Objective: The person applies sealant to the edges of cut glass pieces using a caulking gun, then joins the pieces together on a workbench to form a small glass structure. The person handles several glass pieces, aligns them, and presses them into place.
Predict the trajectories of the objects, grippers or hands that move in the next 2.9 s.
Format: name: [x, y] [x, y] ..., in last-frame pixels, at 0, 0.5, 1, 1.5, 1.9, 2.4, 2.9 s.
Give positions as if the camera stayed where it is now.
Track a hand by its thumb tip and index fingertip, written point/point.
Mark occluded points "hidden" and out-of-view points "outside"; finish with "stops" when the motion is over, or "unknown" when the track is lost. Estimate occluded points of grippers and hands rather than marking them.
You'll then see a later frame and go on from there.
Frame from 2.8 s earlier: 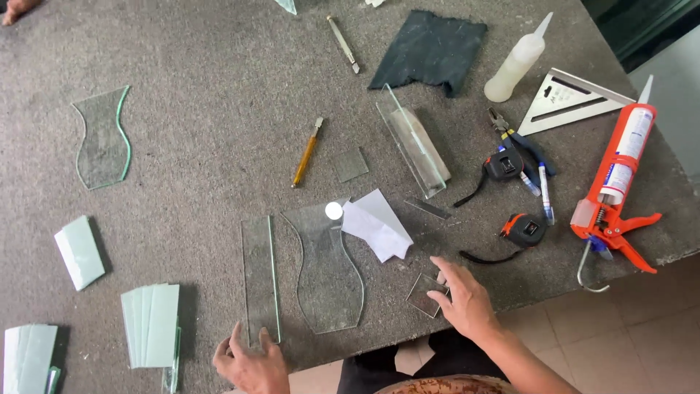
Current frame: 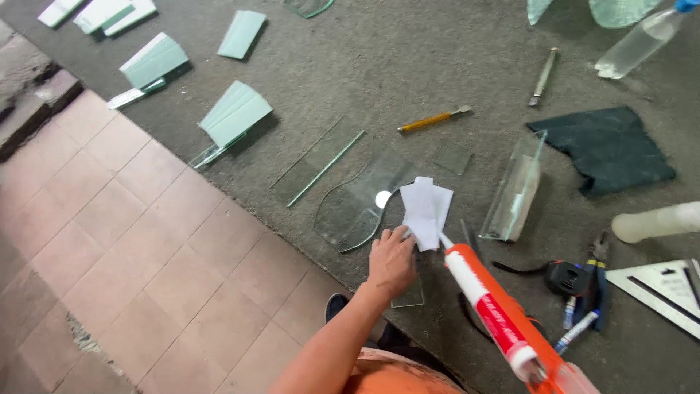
left hand: [408, 256]/[413, 239] [312, 252]/[317, 243] [302, 244]/[315, 231] [307, 242]/[317, 229] [309, 241]/[318, 229] [312, 243]/[320, 230] [318, 248]/[325, 236]

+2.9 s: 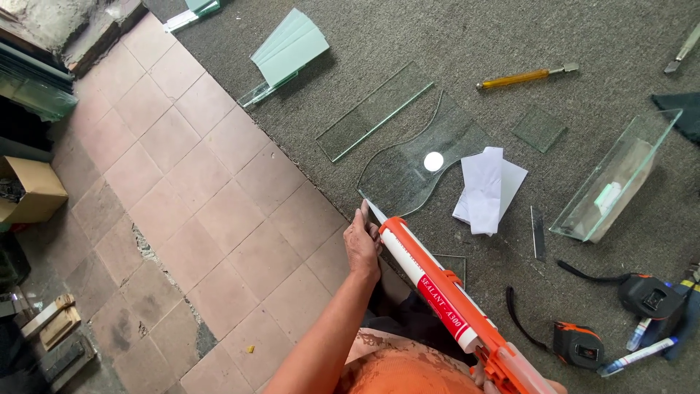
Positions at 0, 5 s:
left hand: [358, 211]/[367, 199] [457, 274]/[450, 237]

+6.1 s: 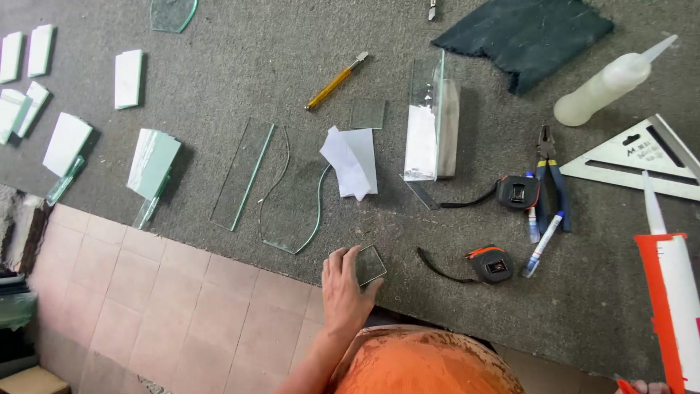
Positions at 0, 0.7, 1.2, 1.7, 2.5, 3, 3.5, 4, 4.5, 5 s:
orange caulking gun with sealant tube: [678, 315] [619, 311] [559, 307] stops
small square glass piece: [367, 266] [369, 266] [337, 261] [315, 274] [223, 225] [198, 219] [196, 221] [195, 220] [283, 241] [363, 262]
left hand: [382, 280]/[360, 243] [372, 283]/[357, 252] [329, 263]/[329, 245] [307, 274]/[298, 250] [225, 244]/[199, 235] [235, 225]/[169, 224] [235, 225]/[168, 223] [231, 228]/[164, 222] [281, 260]/[238, 220] [364, 263]/[379, 256]

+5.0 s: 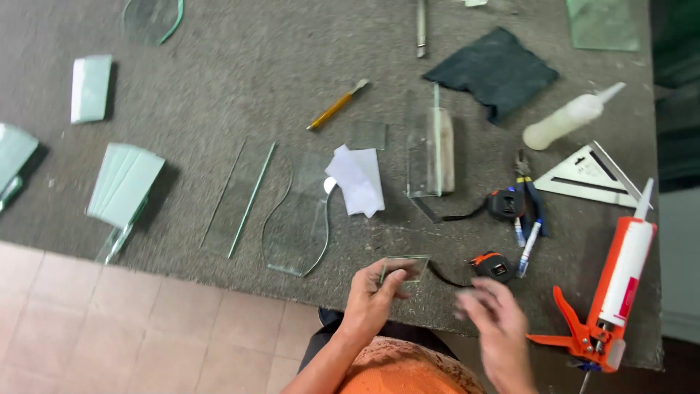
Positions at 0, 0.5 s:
small square glass piece: [404, 270] [431, 276]
left hand: [404, 272]/[415, 264] [425, 269]/[436, 263]
right hand: [465, 299]/[472, 284] [559, 326]/[538, 336]

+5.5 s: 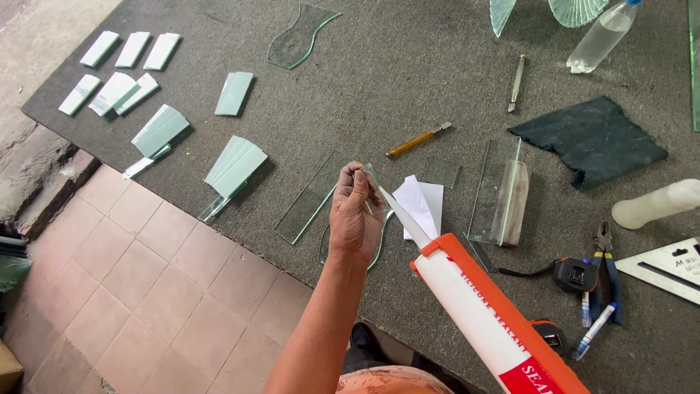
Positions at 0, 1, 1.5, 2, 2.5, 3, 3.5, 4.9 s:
orange caulking gun with sealant tube: hidden hidden hidden outside [670, 385] [692, 383] stops
small square glass piece: [370, 186] [372, 186] [371, 186] [418, 235] [479, 285] [522, 309] [557, 310] [502, 249]
long rectangular glass plate: [495, 193] [495, 193] [495, 193] [495, 193] [495, 193] [495, 193] [495, 193] [480, 168]
left hand: [358, 172]/[359, 170] [357, 169]/[359, 167] [356, 169]/[358, 165] [408, 219]/[414, 207] [468, 286]/[477, 271] [509, 312]/[516, 298] [485, 283]/[472, 253] [454, 214]/[454, 204]

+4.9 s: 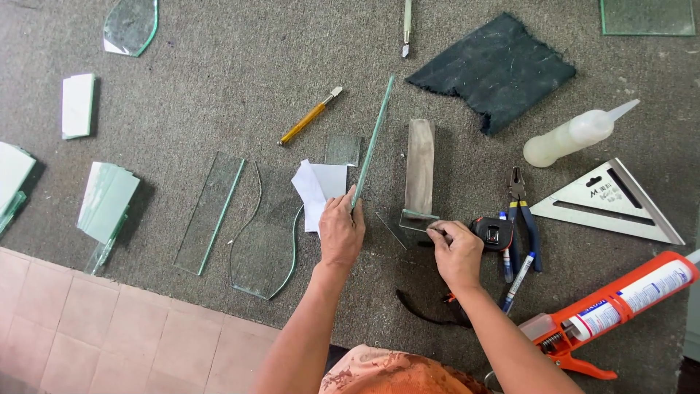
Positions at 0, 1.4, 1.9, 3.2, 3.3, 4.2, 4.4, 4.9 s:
long rectangular glass plate: [373, 142] [310, 219] [233, 237] [245, 235] [251, 222] stops
left hand: [358, 201]/[358, 187] [288, 299]/[289, 285] [206, 311]/[208, 301] [209, 305]/[250, 318] [200, 328]/[224, 328] [236, 303]/[224, 290] stops
right hand: [430, 228]/[429, 229] [396, 176]/[398, 154] [270, 173]/[261, 161] [237, 209]/[234, 214] [245, 201]/[239, 206] [246, 210]/[247, 209] [247, 210]/[247, 209] [252, 209]/[248, 207]

